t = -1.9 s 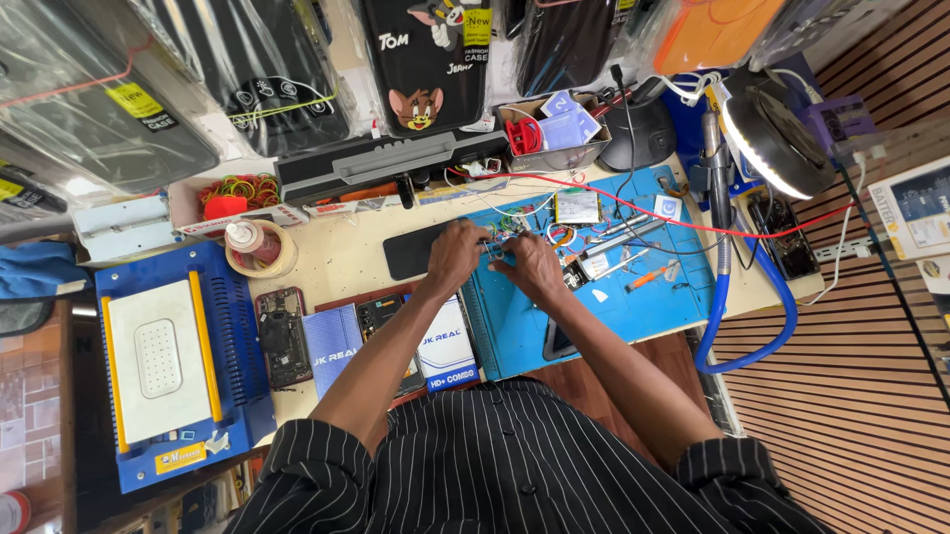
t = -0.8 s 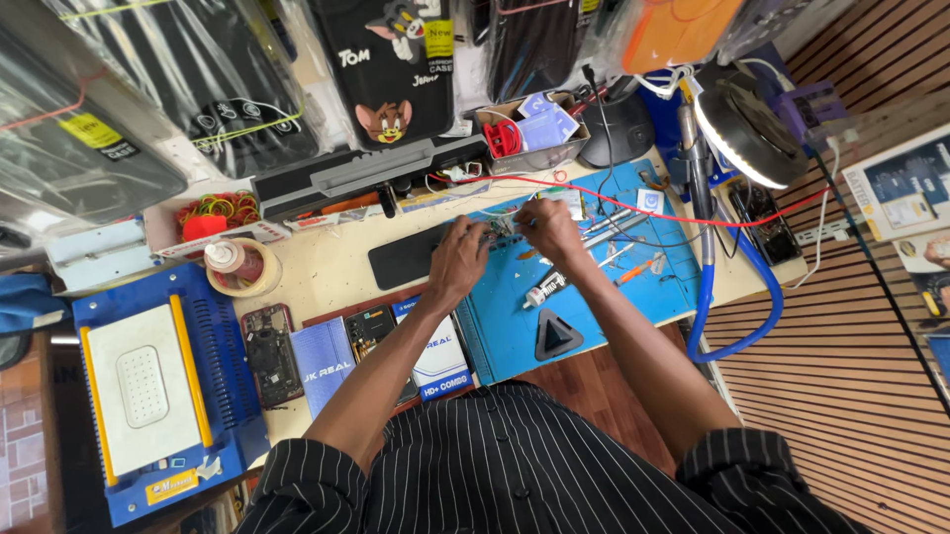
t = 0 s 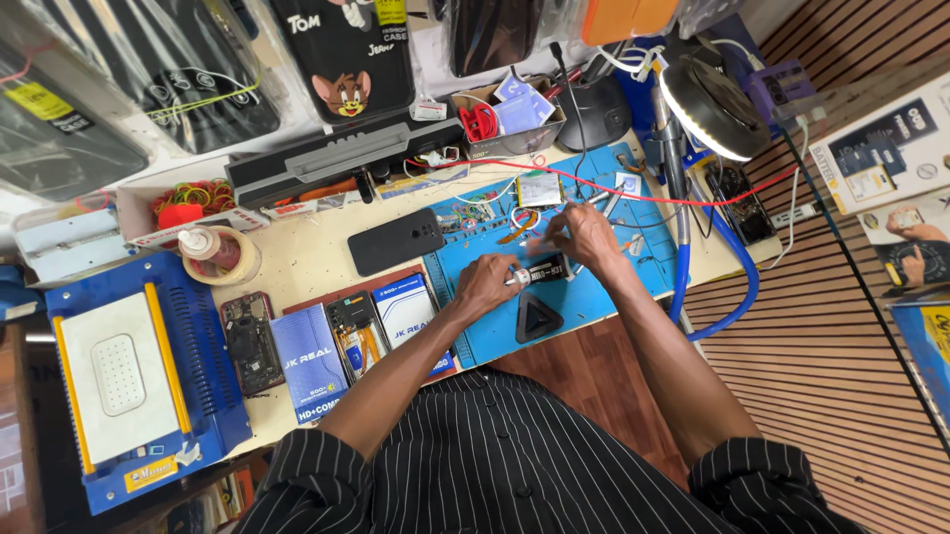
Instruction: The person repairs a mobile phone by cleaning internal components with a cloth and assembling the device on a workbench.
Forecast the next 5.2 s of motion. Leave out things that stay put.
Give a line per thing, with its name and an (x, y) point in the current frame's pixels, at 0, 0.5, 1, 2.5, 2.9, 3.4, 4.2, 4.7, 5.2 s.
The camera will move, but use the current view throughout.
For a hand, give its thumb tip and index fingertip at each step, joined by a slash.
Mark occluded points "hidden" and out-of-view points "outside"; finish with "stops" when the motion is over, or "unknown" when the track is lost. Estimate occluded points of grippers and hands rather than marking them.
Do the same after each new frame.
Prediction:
black smartphone: (395, 242) (395, 242) (395, 242) (395, 242) (395, 242) (395, 242) (390, 235) (369, 229) (408, 257)
black and white glue tube: (542, 271) (523, 270) stops
orange-handled screwdriver: (614, 253) (614, 253) (614, 253) (607, 255) (612, 261) (590, 264) (391, 280) (379, 276) (366, 270)
long grey metal tool: (593, 219) (593, 219) (593, 219) (506, 275) (501, 280) (509, 285) (378, 271) (305, 245) (319, 269)
clear plastic screwdriver bit case: (537, 245) (468, 230) (467, 220) stops
left hand: (519, 284)/(515, 271) (461, 217)/(450, 215) (472, 234)/(463, 212) (530, 249)/(524, 249) (524, 264)/(525, 258) (531, 261)/(532, 262) (399, 243)/(398, 245) (309, 265)/(304, 250) (343, 260)/(353, 237)
right hand: (554, 239)/(552, 230) (503, 234)/(506, 229) (549, 193)/(558, 188) (590, 253)/(593, 264) (610, 245)/(629, 244) (591, 249)/(605, 256) (430, 232)/(412, 208) (404, 250)/(383, 206) (421, 234)/(418, 250)

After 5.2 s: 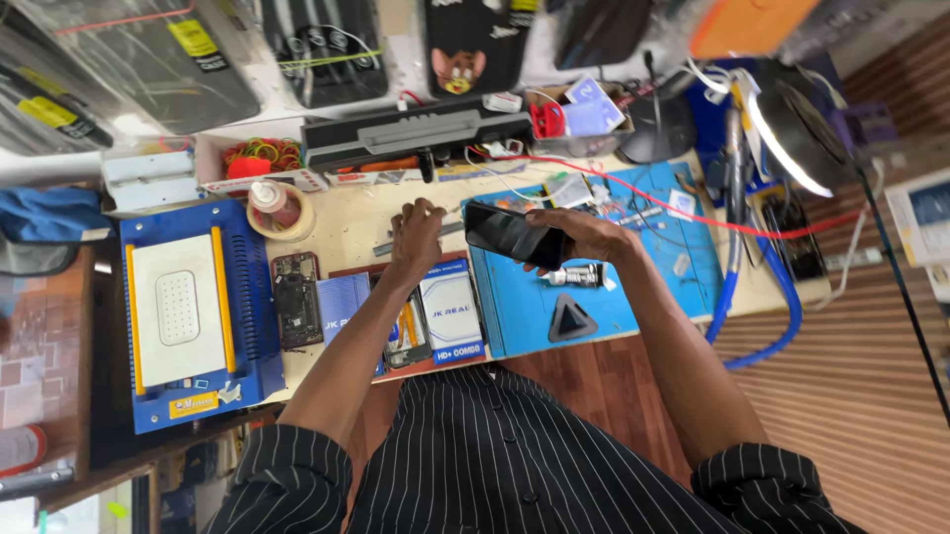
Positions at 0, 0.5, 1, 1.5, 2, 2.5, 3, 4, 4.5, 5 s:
black smartphone: (515, 236) (665, 404) outside outside outside outside outside hidden hidden hidden
orange-handled screwdriver: (531, 211) (565, 187) stops
long grey metal tool: (419, 239) (572, 197) stops
left hand: (429, 236)/(443, 215) (679, 360)/(672, 369) outside outside outside outside outside outside outside (650, 457)/(646, 450)
right hand: (530, 215)/(516, 233) (713, 437)/(690, 416) outside outside outside outside outside outside outside (663, 483)/(656, 470)

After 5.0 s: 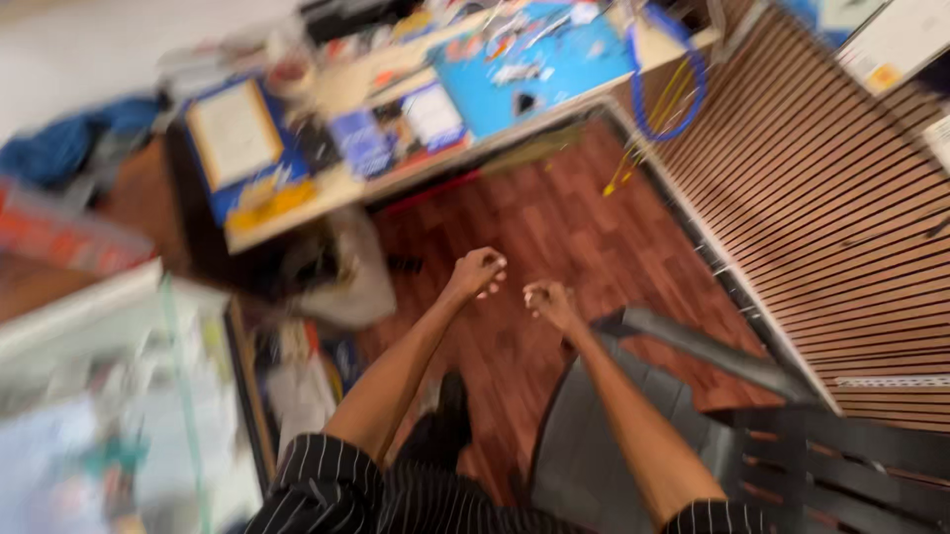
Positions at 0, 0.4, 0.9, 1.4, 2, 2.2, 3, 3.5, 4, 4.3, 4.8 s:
silver precision screwdriver: hidden (564, 56) (564, 56) (564, 56) hidden hidden hidden (552, 31) (557, 30) (557, 30) (552, 42)
left hand: (504, 272)/(506, 273) (505, 136)/(506, 141) (515, 65)/(509, 53) (516, 41)/(515, 35) (527, 42)/(524, 32) (524, 40)/(522, 37) (509, 26)/(504, 24) (526, 47)/(518, 41) (516, 32)/(512, 32) (518, 31)/(512, 25) (546, 15)/(556, 25)
right hand: (534, 299)/(528, 293) (543, 162)/(545, 154) (540, 52)/(532, 39) (534, 38)/(534, 34) outside (546, 9)/(543, 8) (541, 0)/outside (563, 10)/(559, 6) (576, 16)/(567, 15) (579, 14)/(569, 7) (563, 9)/(556, 9)

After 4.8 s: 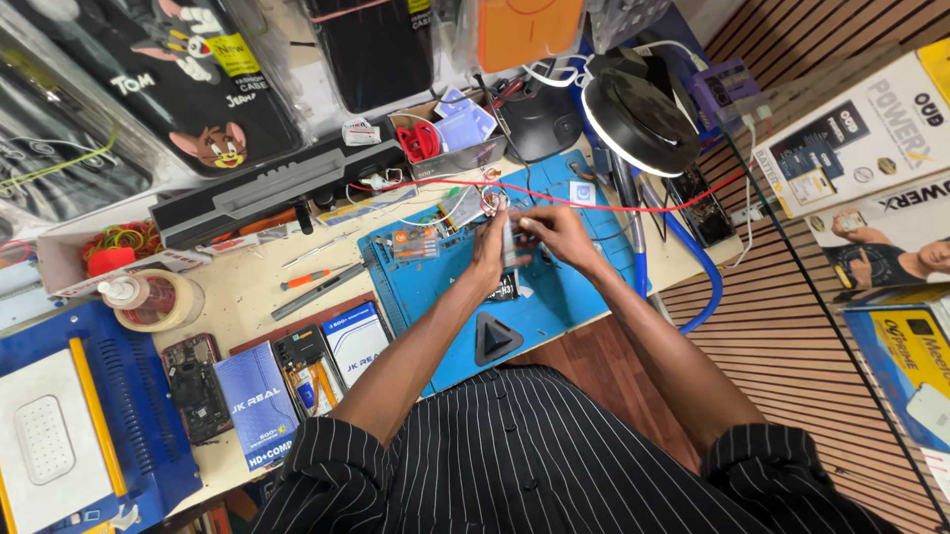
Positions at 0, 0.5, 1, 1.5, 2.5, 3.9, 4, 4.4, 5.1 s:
black and white glue tube: (503, 288) (503, 288) (425, 295) (289, 278) (326, 266) stops
silver precision screwdriver: (508, 242) (455, 251) (322, 263) (314, 265) (297, 270) stops
small clear plastic piece: (587, 252) (587, 252) (587, 252) (587, 252) (587, 252) (587, 249) (585, 252) (574, 253) (553, 256)
left hand: (501, 211)/(516, 220) (461, 240)/(461, 258) (336, 276)/(335, 265) (285, 283)/(285, 259) (463, 259)/(464, 262) (488, 258)/(482, 233) (488, 256)/(482, 235) (486, 253)/(490, 240) (525, 245)/(520, 244)
right hand: (524, 224)/(515, 218) (468, 269)/(466, 260) (419, 316)/(407, 292) (300, 298)/(286, 289) (500, 301)/(509, 293) (583, 253)/(591, 242) (578, 261)/(589, 240) (575, 260)/(589, 246) (565, 254)/(566, 250)

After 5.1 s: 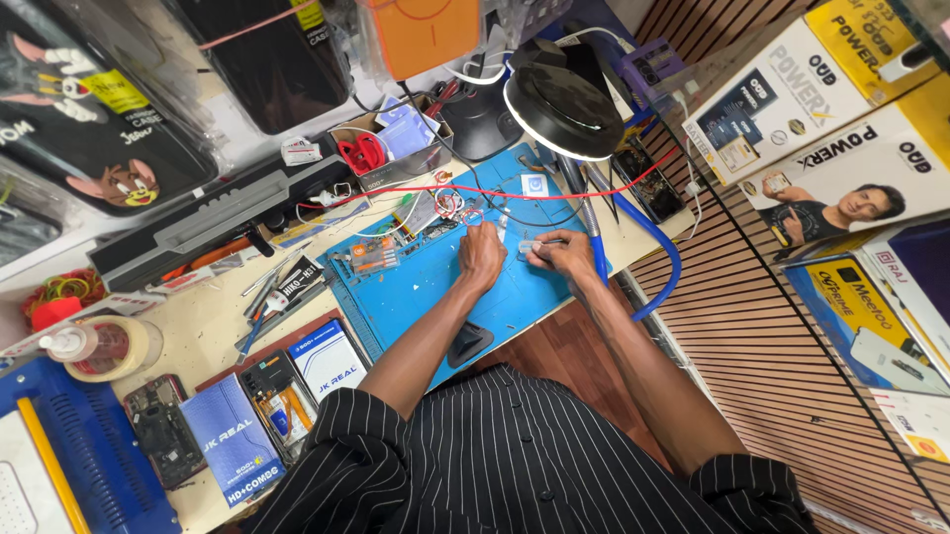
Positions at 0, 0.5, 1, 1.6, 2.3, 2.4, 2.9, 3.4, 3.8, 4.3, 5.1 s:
small clear plastic piece: (527, 248) (484, 208) stops
left hand: (497, 241)/(492, 241) (468, 258)/(461, 251) (494, 263)/(479, 249) (420, 246)/(423, 244) (465, 267)/(470, 259) (478, 268)/(481, 259) (485, 265)/(484, 255) (498, 284)/(495, 282) (491, 266)/(489, 259) (479, 250)/(479, 249) (390, 239)/(389, 217)
right hand: (538, 245)/(539, 240) (499, 207)/(498, 199) (501, 233)/(512, 213) (499, 236)/(490, 225) (520, 248)/(528, 245) (522, 242)/(531, 240) (533, 236)/(532, 234) (521, 243)/(531, 240) (525, 229)/(525, 242) (487, 219)/(487, 227) (559, 264)/(556, 259)

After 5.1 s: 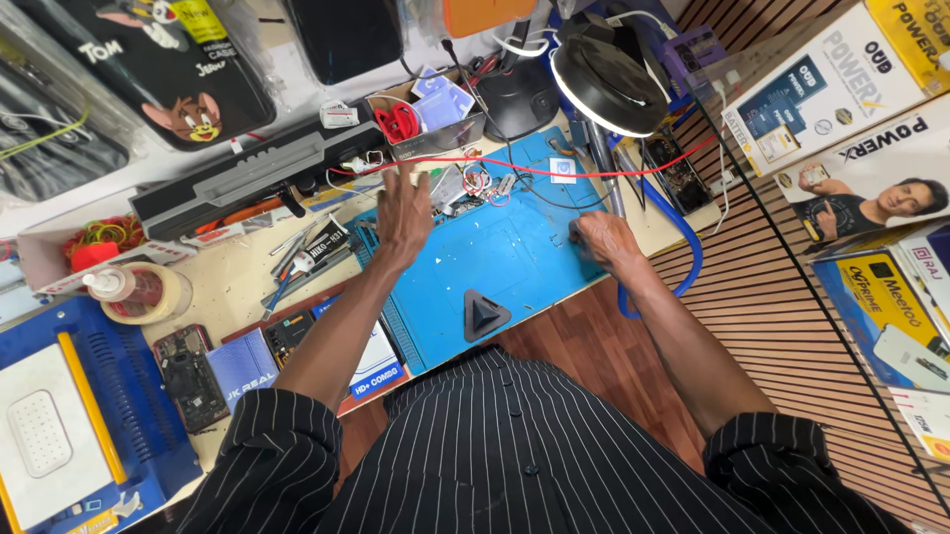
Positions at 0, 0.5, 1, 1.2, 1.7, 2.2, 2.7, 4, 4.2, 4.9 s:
black triangular stand: (482, 314) (481, 322) (459, 304) (424, 289) (381, 324) (381, 324) (381, 324) (381, 324) (381, 324) (358, 173)
small beige cloth: hidden hidden hidden hidden hidden hidden hidden outside (236, 447) (442, 196)
left hand: (419, 199)/(421, 177) (491, 318)/(481, 293) (463, 324)/(454, 289) (436, 304)/(415, 273) (350, 307)/(356, 287) outside outside outside (234, 447)/(225, 443) (369, 197)/(359, 174)
right hand: (582, 243)/(580, 238) (570, 248)/(554, 232) (482, 260)/(478, 251) (449, 260)/(466, 258) (364, 293)/(392, 293) outside/(249, 522) outside outside (243, 441)/(232, 438) (441, 188)/(436, 179)

